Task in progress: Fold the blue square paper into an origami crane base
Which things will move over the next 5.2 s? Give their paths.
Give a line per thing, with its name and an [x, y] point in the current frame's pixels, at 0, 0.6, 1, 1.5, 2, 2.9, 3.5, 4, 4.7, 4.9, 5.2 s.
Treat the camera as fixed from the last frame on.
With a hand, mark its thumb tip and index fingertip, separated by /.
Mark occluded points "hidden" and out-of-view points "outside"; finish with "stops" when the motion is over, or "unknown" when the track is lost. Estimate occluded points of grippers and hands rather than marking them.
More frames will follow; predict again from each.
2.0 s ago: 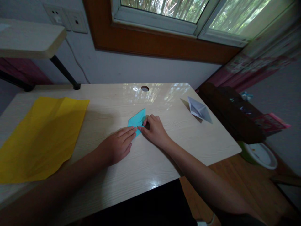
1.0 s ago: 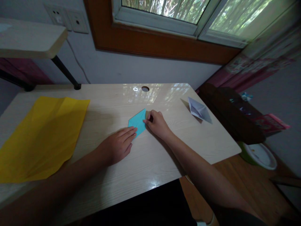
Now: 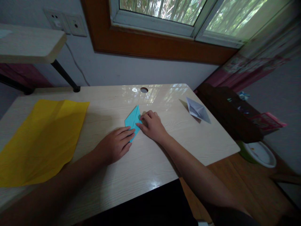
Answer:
blue origami paper: [134, 122] [133, 122] [133, 122] [133, 123] [133, 123] [130, 127] [125, 127] [126, 127] [126, 128] [126, 128] [129, 130]
left hand: [130, 144]/[137, 136] [123, 145]/[135, 141] [121, 146]/[134, 146] [120, 145]/[133, 146] [123, 146]/[135, 142] [126, 142]/[133, 135] [124, 137]/[128, 131] [122, 131]/[124, 129] [122, 130]/[127, 127] [121, 131]/[127, 130] [125, 134]/[130, 131]
right hand: [138, 125]/[140, 120] [137, 124]/[140, 119] [137, 124]/[140, 118] [137, 124]/[140, 118] [138, 124]/[140, 118] [137, 134]/[132, 129] [135, 140]/[133, 135] [135, 137]/[133, 136] [135, 134]/[133, 131] [134, 135]/[132, 133] [135, 138]/[131, 137]

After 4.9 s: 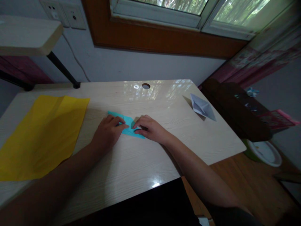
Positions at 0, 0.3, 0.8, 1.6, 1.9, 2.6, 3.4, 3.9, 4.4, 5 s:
blue origami paper: [127, 126] [131, 127] [139, 121] [142, 121] [144, 121] [140, 129] [139, 133] stops
left hand: [122, 128]/[128, 127] [126, 131]/[131, 128] [127, 133]/[131, 132] [130, 144]/[137, 142] [129, 142]/[136, 138] [129, 139]/[131, 130] [128, 137]/[130, 127] stops
right hand: [135, 132]/[134, 130] [136, 136]/[133, 134] [137, 133]/[135, 131] [141, 130]/[138, 129] [142, 128]/[139, 125] [141, 128]/[141, 128] [137, 129]/[136, 127] stops

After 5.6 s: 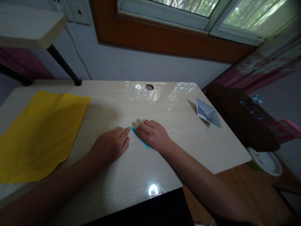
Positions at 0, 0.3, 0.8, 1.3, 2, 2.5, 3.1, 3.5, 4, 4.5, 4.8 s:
blue origami paper: [140, 139] [140, 139] [141, 139] [140, 139] [140, 139] [140, 139] [146, 147] stops

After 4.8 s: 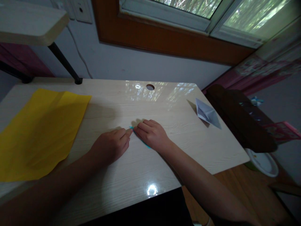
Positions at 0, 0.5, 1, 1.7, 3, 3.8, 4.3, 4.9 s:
blue origami paper: [146, 145] [146, 145] [146, 145] [144, 143] [143, 135] stops
left hand: [128, 139]/[132, 131] [129, 138]/[132, 128] [128, 138]/[131, 129] [127, 137]/[132, 127] [131, 139]/[135, 130] [126, 137]/[128, 130] [125, 136]/[128, 129] [134, 142]/[140, 137]
right hand: [136, 131]/[138, 132] [136, 132]/[138, 132] [136, 132]/[138, 133] [137, 132]/[138, 133] [146, 142]/[142, 136] [146, 142]/[142, 137] [146, 142]/[143, 137] [148, 141]/[143, 137]

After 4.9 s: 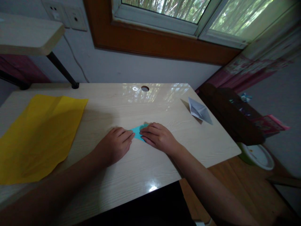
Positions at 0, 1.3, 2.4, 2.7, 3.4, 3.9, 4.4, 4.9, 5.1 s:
blue origami paper: [138, 132] [141, 126] [140, 127] stops
left hand: [130, 142]/[136, 136] [132, 149]/[141, 141] [133, 150]/[140, 143] [133, 150]/[141, 143] [133, 150]/[141, 141] [133, 150]/[142, 141] stops
right hand: [144, 139]/[140, 136] [146, 132]/[142, 128] [144, 124]/[143, 124] [143, 125]/[144, 126] [144, 123]/[143, 124] [140, 122]/[141, 125] [141, 123]/[142, 125] stops

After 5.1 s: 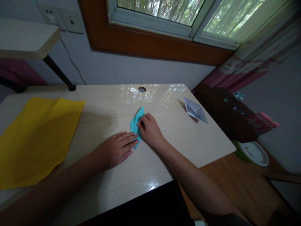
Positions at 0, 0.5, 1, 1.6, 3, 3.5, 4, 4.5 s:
blue origami paper: [136, 127] [137, 126] [136, 127] [137, 128] [130, 122] [131, 122] [128, 123] [129, 124]
left hand: [131, 152]/[140, 143] [131, 152]/[140, 143] [131, 152]/[140, 143] [130, 151]/[139, 145] [126, 146]/[135, 140] [126, 147]/[135, 140] [126, 142]/[133, 131] [126, 139]/[131, 128]
right hand: [140, 124]/[139, 125] [140, 124]/[141, 121] [138, 121]/[140, 119] [135, 115]/[141, 114] [136, 139]/[135, 128] [134, 142]/[135, 128] [134, 146]/[132, 132] [134, 147]/[132, 135]

